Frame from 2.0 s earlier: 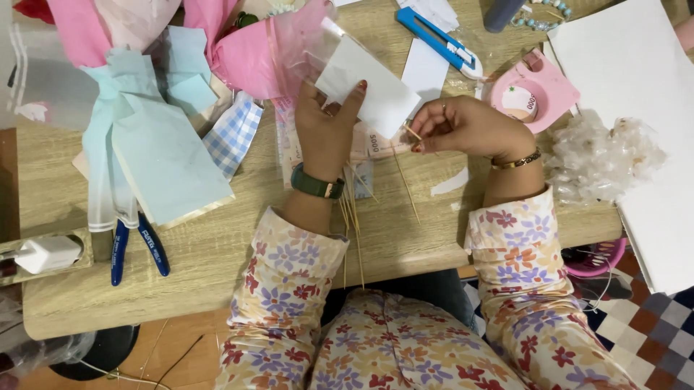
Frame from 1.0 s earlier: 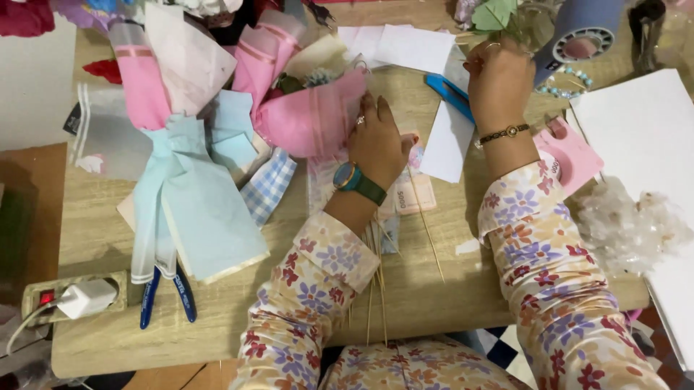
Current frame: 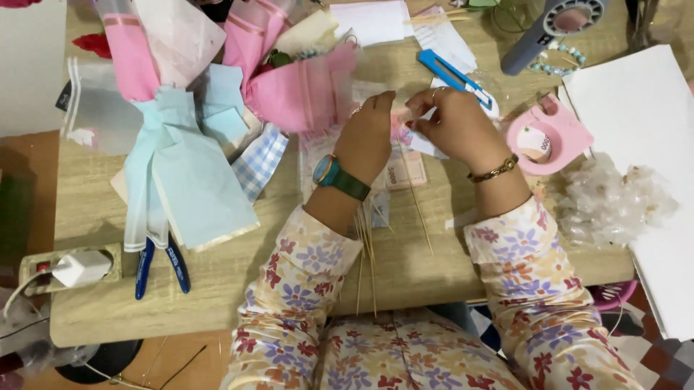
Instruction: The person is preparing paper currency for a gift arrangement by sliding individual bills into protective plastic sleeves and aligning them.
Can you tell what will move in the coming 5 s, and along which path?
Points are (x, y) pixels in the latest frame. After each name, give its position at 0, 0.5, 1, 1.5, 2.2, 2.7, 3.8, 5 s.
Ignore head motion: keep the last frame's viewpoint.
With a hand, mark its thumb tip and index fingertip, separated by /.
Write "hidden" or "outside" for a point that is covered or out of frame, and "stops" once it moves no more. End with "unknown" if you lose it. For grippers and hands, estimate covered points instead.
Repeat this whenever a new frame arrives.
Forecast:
clear plastic sleeve on a skewer: (406, 158) (402, 156) (397, 154) (406, 122) (380, 109) (399, 109) (408, 179) (411, 182)
orange 5000 banknote: (406, 160) (403, 159) (397, 155) (409, 124) (381, 111) (400, 113) (407, 181) (412, 180)
left hand: (382, 124)/(392, 95) (387, 155)/(381, 130) (382, 155)/(382, 143) (383, 147)/(378, 145) (397, 135)/(389, 128) (381, 127)/(380, 109) (416, 163)/(406, 147) (418, 180)/(407, 152)
right hand: (420, 125)/(413, 109) (403, 160)/(406, 136) (417, 195)/(425, 193) (440, 157)/(435, 165) (409, 175)/(414, 157) (420, 149)/(420, 149) (425, 121)/(426, 124) (425, 163)/(414, 122)

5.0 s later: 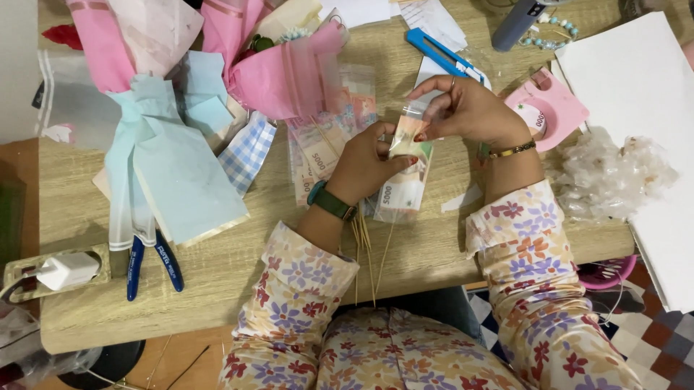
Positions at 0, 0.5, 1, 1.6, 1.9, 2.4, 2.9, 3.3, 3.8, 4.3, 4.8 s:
clear plastic sleeve on a skewer: (404, 165) (400, 173) (389, 178) (368, 137) (368, 129) (368, 121) (368, 121) (368, 121) (368, 121) (368, 121) (377, 109)
orange 5000 banknote: (406, 163) (407, 137) (417, 122) (443, 49) (439, 59) (542, 97) (526, 137) (523, 127) (532, 125) stops
white paper slip: (433, 76) (433, 76) (433, 76) (433, 76) (433, 76) (433, 76) (433, 76) (433, 76) (433, 76) (433, 76) (436, 94)
pink tape dispenser: (545, 109) (545, 109) (545, 109) (545, 109) (545, 109) (566, 103) (574, 85) (559, 104) (554, 109) (546, 114) (546, 114)
left hand: (412, 162)/(400, 134) (413, 155)/(402, 133) (407, 166)/(406, 141) (345, 121)/(365, 79) (382, 114)/(380, 99) (474, 106)/(493, 81) (479, 148)/(491, 123) (486, 144)/(488, 118) (414, 133)/(390, 101) (387, 149)/(380, 118) (404, 142)/(380, 95)
right hand: (418, 144)/(405, 102) (423, 102)/(415, 70) (432, 89)/(423, 69) (464, 64)/(478, 31) (456, 82)/(463, 74) (528, 142)/(529, 118) (554, 119)/(567, 97) (534, 145)/(528, 133) (499, 149)/(507, 136) (428, 110)/(428, 92) (425, 110)/(432, 83)

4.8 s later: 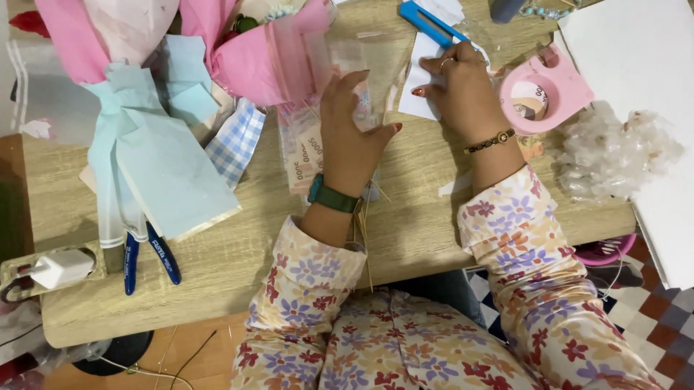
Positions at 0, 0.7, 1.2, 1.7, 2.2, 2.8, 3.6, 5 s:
clear plastic sleeve on a skewer: (367, 92) (376, 118) (377, 129) (393, 146) (396, 151) (394, 158) (395, 159) (400, 140)
white paper slip: (423, 76) (427, 72) (420, 84) (439, 43) (427, 46) (415, 51) (409, 89) (402, 133)
left hand: (396, 126)/(369, 77) (371, 105)/(378, 72) (362, 97)/(319, 49) (402, 111)/(387, 90) (414, 122)/(406, 109) (409, 123)/(402, 110) (416, 124)/(408, 114) (406, 115)/(404, 103)
right hand: (419, 91)/(426, 61) (426, 74)/(457, 28) (423, 85)/(456, 20) (448, 43)/(451, 32) (433, 46)/(438, 33) (422, 52)/(423, 38) (421, 71)/(425, 27) (407, 88)/(410, 85)

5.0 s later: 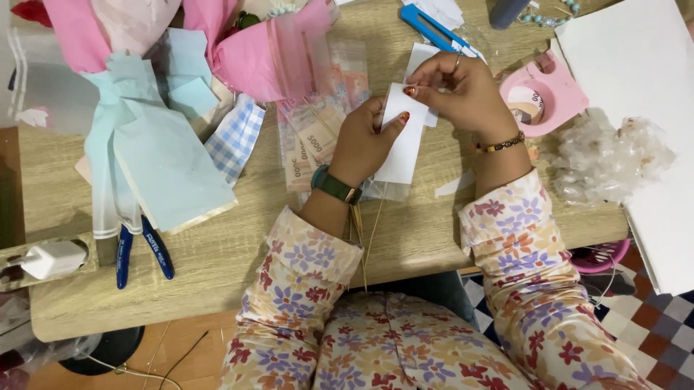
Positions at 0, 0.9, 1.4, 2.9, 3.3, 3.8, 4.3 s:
clear plastic sleeve on a skewer: (399, 141) (402, 140) (406, 143) (377, 83) (379, 78) (363, 30) outside
white paper slip: (401, 133) (402, 141) (406, 144) (378, 86) (380, 81) (364, 33) outside
left hand: (406, 116)/(404, 104) (405, 114)/(405, 102) (416, 120)/(405, 97) (390, 95)/(373, 92) (383, 98)/(373, 91) (382, 63)/(362, 48) (403, 3)/(345, 9)
right hand: (408, 89)/(411, 86) (415, 99)/(421, 90) (415, 93)/(413, 87) (414, 113)/(408, 74) (412, 102)/(407, 72) (427, 96)/(425, 89) (457, 2)/(449, 5)

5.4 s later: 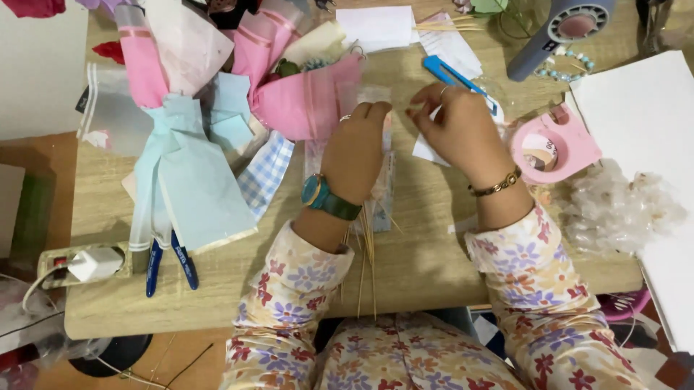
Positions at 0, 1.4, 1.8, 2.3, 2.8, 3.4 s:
sleeved 5000 banknote on a skewer: hidden (390, 134) (383, 133) (396, 145) (423, 148) (425, 116)
left hand: (373, 131)/(387, 109) (377, 156)/(371, 129) (353, 138)/(364, 123) (341, 140)/(354, 117) (334, 138)/(342, 113) (394, 152)/(386, 126)
right hand: (417, 114)/(416, 102) (411, 160)/(433, 115) (389, 151)/(404, 120) (409, 140)/(417, 117) (435, 141)/(441, 122) (431, 124)/(449, 124)

